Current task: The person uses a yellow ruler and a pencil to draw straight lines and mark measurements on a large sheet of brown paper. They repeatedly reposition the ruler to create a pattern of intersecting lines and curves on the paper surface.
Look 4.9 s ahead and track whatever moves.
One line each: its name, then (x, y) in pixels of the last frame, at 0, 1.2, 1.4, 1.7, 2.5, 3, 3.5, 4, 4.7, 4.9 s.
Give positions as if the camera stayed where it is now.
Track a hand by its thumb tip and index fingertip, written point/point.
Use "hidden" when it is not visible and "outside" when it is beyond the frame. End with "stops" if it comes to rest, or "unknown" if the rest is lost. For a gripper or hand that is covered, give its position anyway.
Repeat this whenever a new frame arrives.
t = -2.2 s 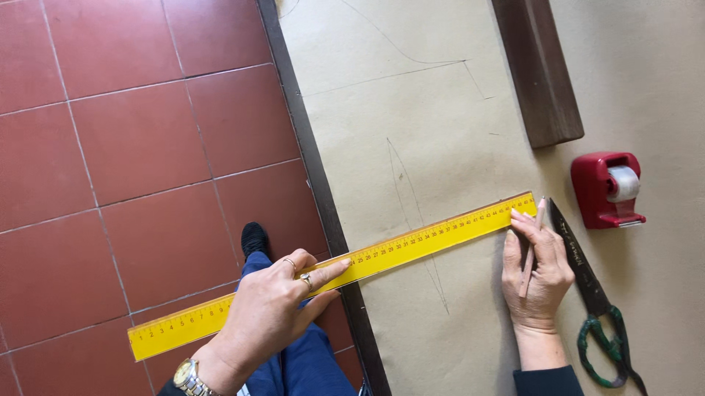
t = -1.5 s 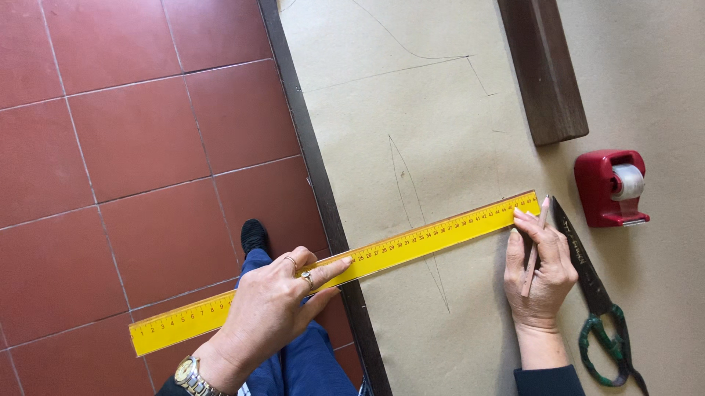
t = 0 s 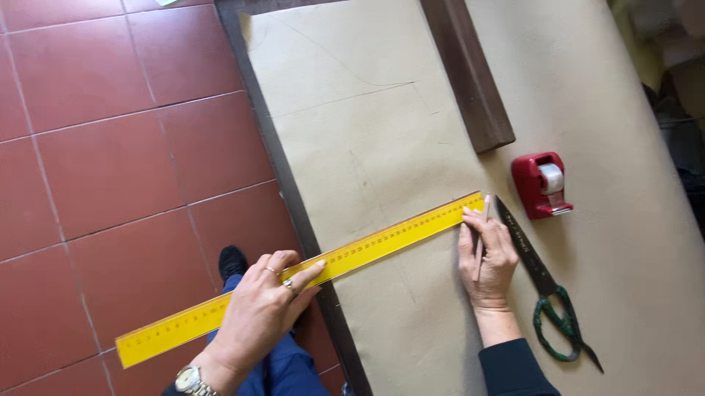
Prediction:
yellow ruler: (308, 275) (301, 278) (302, 275) (314, 271) (320, 272) (305, 277) (305, 275) (306, 273) (330, 291) (327, 298)
pale pink pencil: (481, 240) (475, 237) (476, 237) (470, 220) (357, 237) (426, 201) (490, 174) (523, 223) (508, 236) (516, 231)
left hand: (316, 287)/(321, 263) (374, 298)/(371, 289) (407, 280)/(407, 259) (412, 282)/(411, 256) (411, 293)/(415, 261) (411, 282)/(412, 262) (408, 282)/(410, 260) (305, 306)/(302, 254) (307, 320)/(311, 278) (309, 325)/(316, 282)
right hand: (467, 227)/(465, 218) (462, 222)/(459, 219) (463, 221)/(460, 216) (458, 210)/(451, 196) (336, 243)/(325, 244) (409, 208)/(401, 213) (470, 178)/(461, 189) (503, 216)/(496, 200) (493, 230)/(494, 207) (501, 222)/(496, 204)

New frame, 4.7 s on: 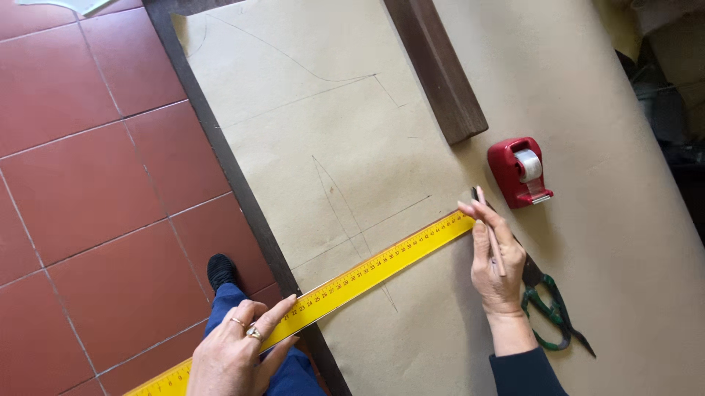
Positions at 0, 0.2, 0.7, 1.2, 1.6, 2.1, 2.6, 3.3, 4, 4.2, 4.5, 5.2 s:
yellow ruler: (311, 307) (308, 314) (279, 339) (299, 317) (332, 289) (359, 237) (417, 281) (464, 249) (467, 245) (467, 243) (466, 244) (352, 250)
pale pink pencil: (491, 231) (499, 225) (455, 257) (423, 334) (422, 342) (446, 325) (413, 291) (457, 272) (461, 269) (461, 269) (460, 269) (407, 262)
left hand: (291, 337)/(291, 293) (294, 342)/(297, 296) (262, 358)/(284, 306) (274, 327)/(300, 294) (285, 282)/(303, 243) (280, 180)/(262, 138) (348, 157)/(348, 145) (378, 151)/(398, 130) (380, 154)/(403, 131) (378, 156)/(402, 133) (379, 156)/(403, 134) (292, 238)/(319, 214)
right hand: (476, 226)/(475, 201) (483, 217)/(478, 197) (437, 265)/(433, 242) (396, 336)/(402, 310) (389, 342)/(408, 313) (410, 313)/(434, 291) (383, 283)/(406, 255) (428, 260)/(450, 240) (435, 256)/(452, 239) (437, 256)/(452, 240) (436, 256)/(452, 240) (381, 283)/(389, 241)

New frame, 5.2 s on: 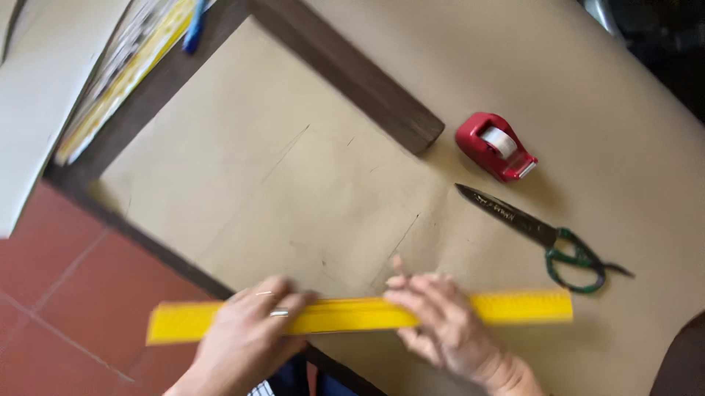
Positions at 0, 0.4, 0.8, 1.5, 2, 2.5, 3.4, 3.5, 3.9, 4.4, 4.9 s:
yellow ruler: (361, 315) (351, 342) (340, 362) (339, 362) (339, 357) (334, 361) (338, 350) (339, 347) (346, 335) (352, 327) (339, 352)
pale pink pencil: (416, 299) (424, 266) (448, 237) (448, 236) (449, 234) (451, 233) (448, 233) (448, 234) (395, 301) (338, 347) (439, 199)
left hand: (303, 331)/(316, 299) (341, 373)/(323, 341) (345, 376)/(332, 349) (345, 376)/(331, 351) (344, 373)/(330, 348) (344, 371)/(333, 345) (400, 364)/(397, 345) (425, 329)/(414, 305) (431, 304)/(423, 267) (452, 340)/(443, 310) (425, 306)/(413, 278)
right hand: (403, 325)/(391, 292) (407, 280)/(396, 261) (418, 258)/(422, 224) (418, 248)/(426, 224) (422, 245)/(426, 221) (422, 244)/(428, 219) (419, 243)/(425, 222) (417, 243)/(425, 223) (368, 320)/(348, 308) (327, 368)/(323, 366) (422, 215)/(419, 220)

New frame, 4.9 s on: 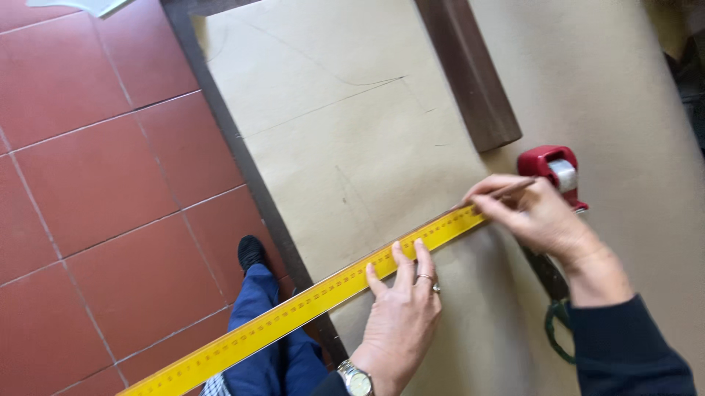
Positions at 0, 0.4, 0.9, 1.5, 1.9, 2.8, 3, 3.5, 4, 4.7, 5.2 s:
yellow ruler: (319, 299) (334, 289) (315, 301) (492, 283) (517, 272) (520, 249) (515, 250) (509, 252) (512, 252) (507, 257) (506, 258)
pale pink pencil: (493, 195) (520, 176) (479, 238) (505, 309) (521, 297) (520, 283) (516, 286) (514, 289) (514, 287) (510, 284) (505, 281)
left hand: (424, 295)/(424, 266) (417, 293)/(421, 259) (281, 341)/(281, 284) (430, 215)/(461, 204) (410, 193)/(432, 154) (412, 177)/(437, 137) (412, 176)/(435, 137) (412, 177)/(435, 137) (413, 178)/(434, 138) (409, 180)/(431, 140) (396, 182)/(428, 144)
right hand: (471, 203)/(463, 208) (502, 180)/(494, 188) (458, 245)/(443, 219) (473, 303)/(494, 280) (490, 282)/(510, 268) (490, 267)/(509, 259) (486, 269)/(504, 263) (480, 272)/(502, 264) (483, 270)/(501, 265) (478, 265)/(501, 262) (475, 260)/(497, 259)

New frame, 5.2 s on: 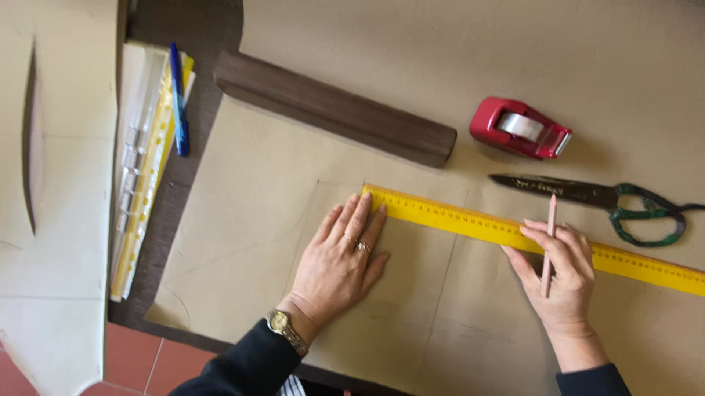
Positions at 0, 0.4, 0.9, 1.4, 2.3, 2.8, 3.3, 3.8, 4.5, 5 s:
yellow ruler: (533, 240) (528, 236) (523, 235) (524, 234) (530, 235) (530, 234) (520, 233) (516, 232) (516, 310) (494, 393)
pale pink pencil: (549, 245) (548, 247) (548, 249) (548, 249) (548, 249) (546, 250) (547, 250) (548, 250) (529, 316) outside
left hand: (390, 257)/(384, 206) (388, 253)/(383, 205) (389, 251)/(382, 204) (387, 250)/(383, 204) (387, 248)/(384, 204) (387, 248)/(384, 204) (387, 248)/(384, 203) (388, 248)/(384, 202) (372, 316)/(367, 270) (348, 376)/(348, 347)
right hand: (508, 243)/(525, 231) (508, 245)/(524, 234) (507, 246)/(523, 235) (507, 247)/(523, 236) (506, 248)/(523, 234) (506, 248)/(522, 235) (507, 250)/(522, 236) (507, 249)/(523, 235) (489, 309)/(503, 299) (473, 385)/(483, 381)

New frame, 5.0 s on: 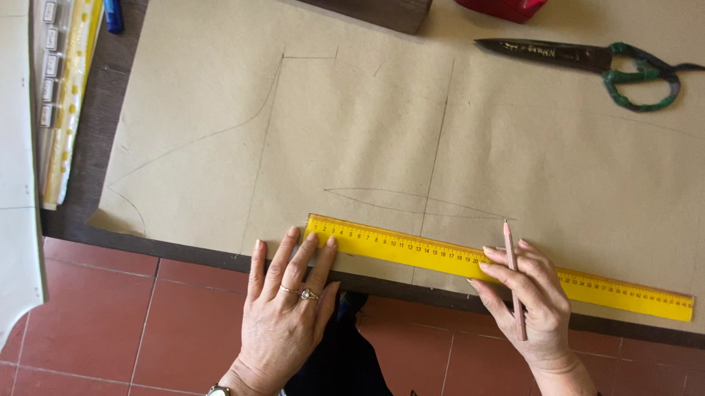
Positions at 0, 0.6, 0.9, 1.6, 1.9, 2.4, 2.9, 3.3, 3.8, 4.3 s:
yellow ruler: (498, 268) (495, 274) (494, 273) (493, 274) (494, 274) (493, 273) (492, 273) (497, 279) (458, 281) (446, 278)
pale pink pencil: (514, 279) (510, 287) (509, 285) (509, 285) (510, 284) (509, 284) (511, 284) (523, 272) (343, 207) (351, 209)
right hand: (474, 277)/(485, 266) (471, 284)/(480, 274) (471, 284)/(483, 274) (469, 283)/(482, 273) (469, 283)/(482, 274) (469, 284)/(482, 274) (470, 284)/(481, 275) (490, 268)/(489, 254) (315, 213)/(306, 207) (323, 214)/(318, 216)

